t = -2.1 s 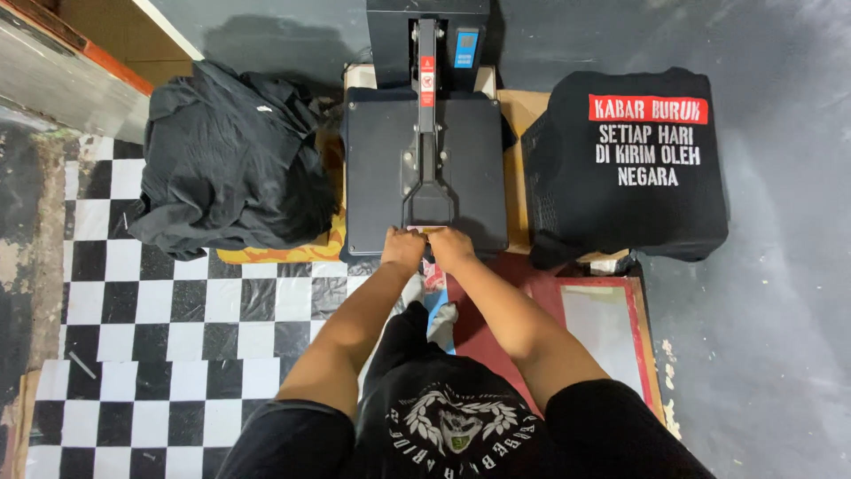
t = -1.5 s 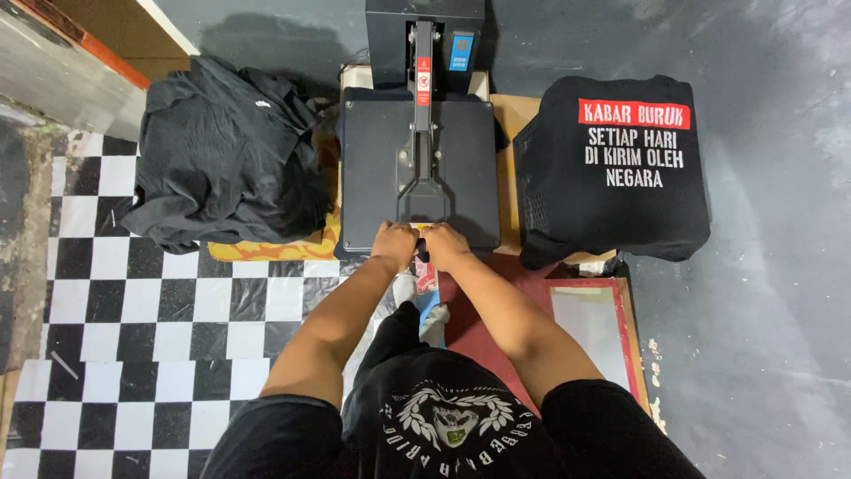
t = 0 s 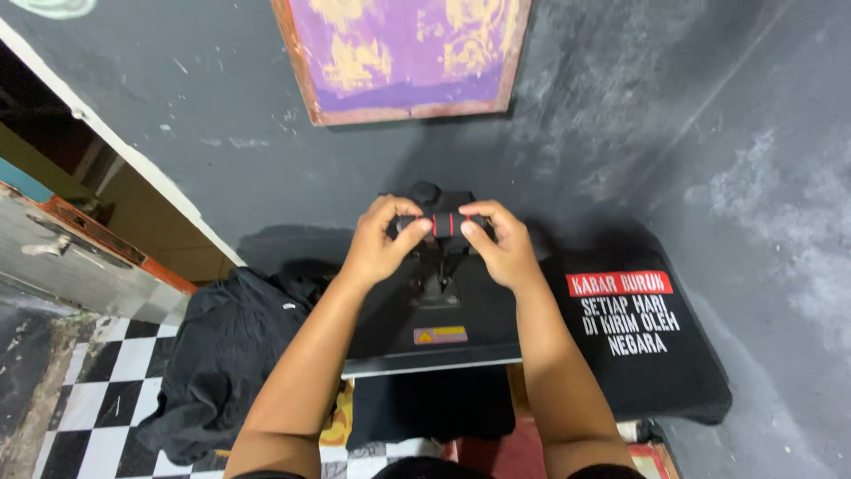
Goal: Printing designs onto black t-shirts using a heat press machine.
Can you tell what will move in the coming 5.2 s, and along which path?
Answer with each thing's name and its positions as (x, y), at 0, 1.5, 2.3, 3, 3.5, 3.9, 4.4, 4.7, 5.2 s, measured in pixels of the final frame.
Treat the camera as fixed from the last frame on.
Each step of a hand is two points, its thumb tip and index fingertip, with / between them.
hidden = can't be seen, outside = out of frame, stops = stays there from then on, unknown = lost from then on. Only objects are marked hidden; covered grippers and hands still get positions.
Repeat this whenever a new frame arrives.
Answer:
black "Forever Green" t-shirt: (432, 403) (423, 349) (431, 360) (444, 386) (466, 455) (493, 472) outside outside outside
left hand: (426, 225)/(415, 213) (383, 387)/(376, 376) (355, 383)/(357, 379) (402, 410)/(405, 401) (407, 470)/(405, 466) (444, 403)/(438, 403) (450, 435)/(452, 419) (462, 469)/(469, 452) outside
right hand: (464, 227)/(462, 212) (482, 384)/(482, 371) (512, 369)/(519, 372) (492, 409)/(507, 403) (470, 381)/(467, 365) (506, 474)/(503, 462) outside/(560, 477) outside outside/(528, 469)

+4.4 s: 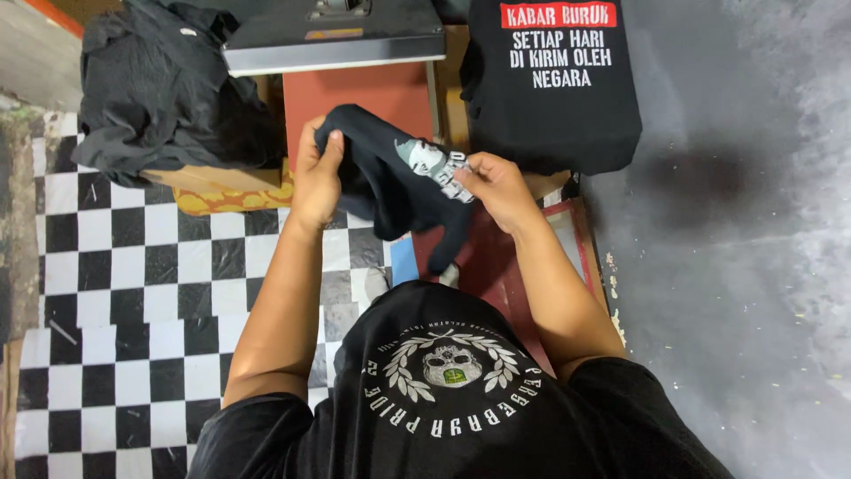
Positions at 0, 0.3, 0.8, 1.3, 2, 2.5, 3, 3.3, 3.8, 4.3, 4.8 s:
black "Forever Green" t-shirt: (399, 180) (397, 179) (415, 215) (387, 183) (363, 196) (357, 194) (363, 193) (365, 180) (378, 190) (399, 201) (403, 210)
left hand: (337, 133)/(340, 121) (342, 152)/(349, 136) (398, 183)/(404, 154) (350, 168)/(350, 144) (337, 165)/(336, 145) (339, 179)/(337, 145) (338, 177)/(332, 153) (346, 179)/(336, 165) (345, 169)/(334, 137) (378, 193)/(376, 158) (372, 166)/(357, 155)
right hand: (453, 181)/(455, 177) (452, 209)/(461, 204) (421, 201)/(415, 156) (405, 199)/(414, 167) (380, 183)/(377, 142) (379, 196)/(385, 153) (384, 182)/(392, 148) (418, 142)/(412, 110) (401, 173)/(399, 151) (410, 186)/(404, 164) (448, 186)/(449, 163)

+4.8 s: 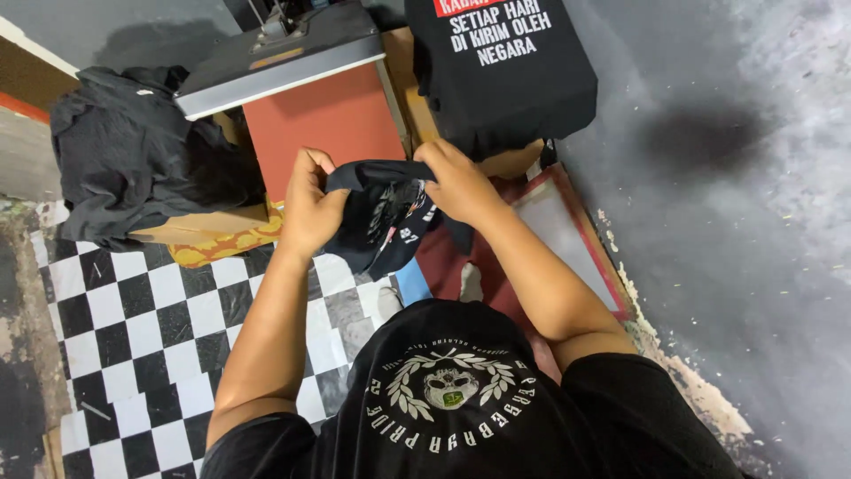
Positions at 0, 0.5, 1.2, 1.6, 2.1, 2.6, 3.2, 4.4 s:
black "Forever Green" t-shirt: (388, 213) (394, 214) (439, 221) (427, 202) (429, 195) (452, 213) (451, 149) (448, 133)
left hand: (349, 178)/(332, 170) (349, 167)/(348, 179) (353, 206)/(356, 187) (309, 190)/(308, 177) (306, 186)/(297, 179) (327, 231)/(323, 219) (296, 72)/(287, 61) (423, 255)/(412, 219)
right hand: (427, 180)/(422, 157) (447, 168)/(437, 158) (519, 151)/(511, 139) (521, 133)/(518, 123) (536, 130)/(536, 123) (576, 143)/(570, 128) outside (464, 225)/(453, 200)

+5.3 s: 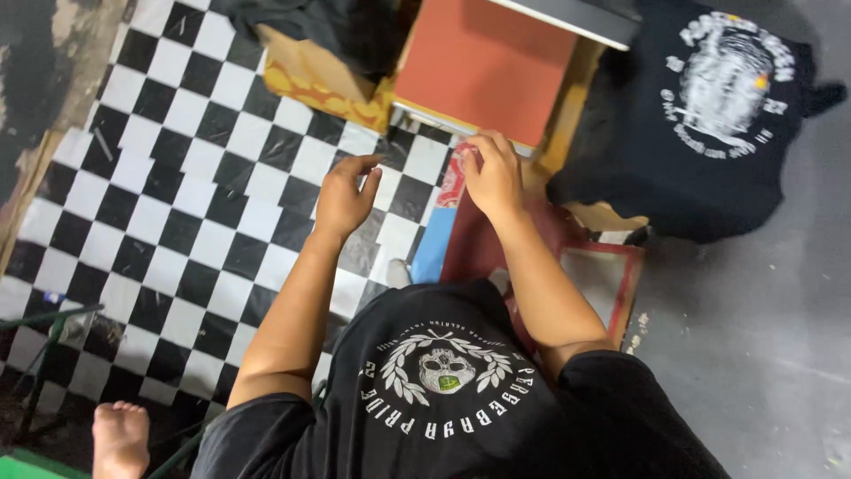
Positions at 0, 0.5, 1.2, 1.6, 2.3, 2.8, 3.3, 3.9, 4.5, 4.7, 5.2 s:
dark grey "Ramones" t-shirt: (319, 27) (319, 27) outside outside outside outside outside outside (500, 67) (489, 67) (491, 74)
left hand: (379, 172)/(376, 160) (273, 135)/(268, 126) (195, 45)/(185, 30) outside outside outside outside outside (472, 58)/(469, 54) (439, 12)/(442, 20) (464, 71)/(475, 28)
right hand: (468, 153)/(472, 141) (303, 75)/(303, 65) outside outside outside outside (303, 5)/outside (360, 19)/outside (502, 46)/(512, 29) (486, 104)/(521, 44) (465, 108)/(496, 42)

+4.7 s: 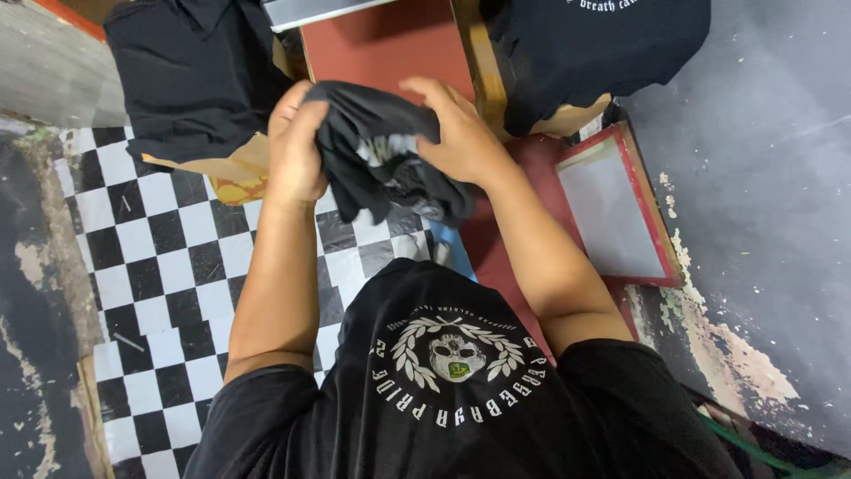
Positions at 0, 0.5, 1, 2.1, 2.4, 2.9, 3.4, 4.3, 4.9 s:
dark grey "Ramones" t-shirt: (388, 149) (398, 158) (419, 158) (382, 154) (385, 153) (378, 155) (373, 155) (396, 163) (394, 158)
left hand: (322, 101)/(329, 105) (374, 134)/(360, 91) (383, 136)/(378, 114) (311, 136)/(317, 150) (338, 160)/(325, 147) (287, 122)/(297, 141) (287, 124)/(301, 131) (344, 133)/(349, 127) (345, 140)/(359, 140)
right hand: (409, 147)/(408, 83) (392, 169)/(384, 104) (391, 116)/(390, 99) (416, 101)/(418, 88) (423, 75)/(425, 64) (423, 82)/(425, 78) (429, 93)/(428, 94) (385, 124)/(391, 123) (395, 119)/(402, 118)

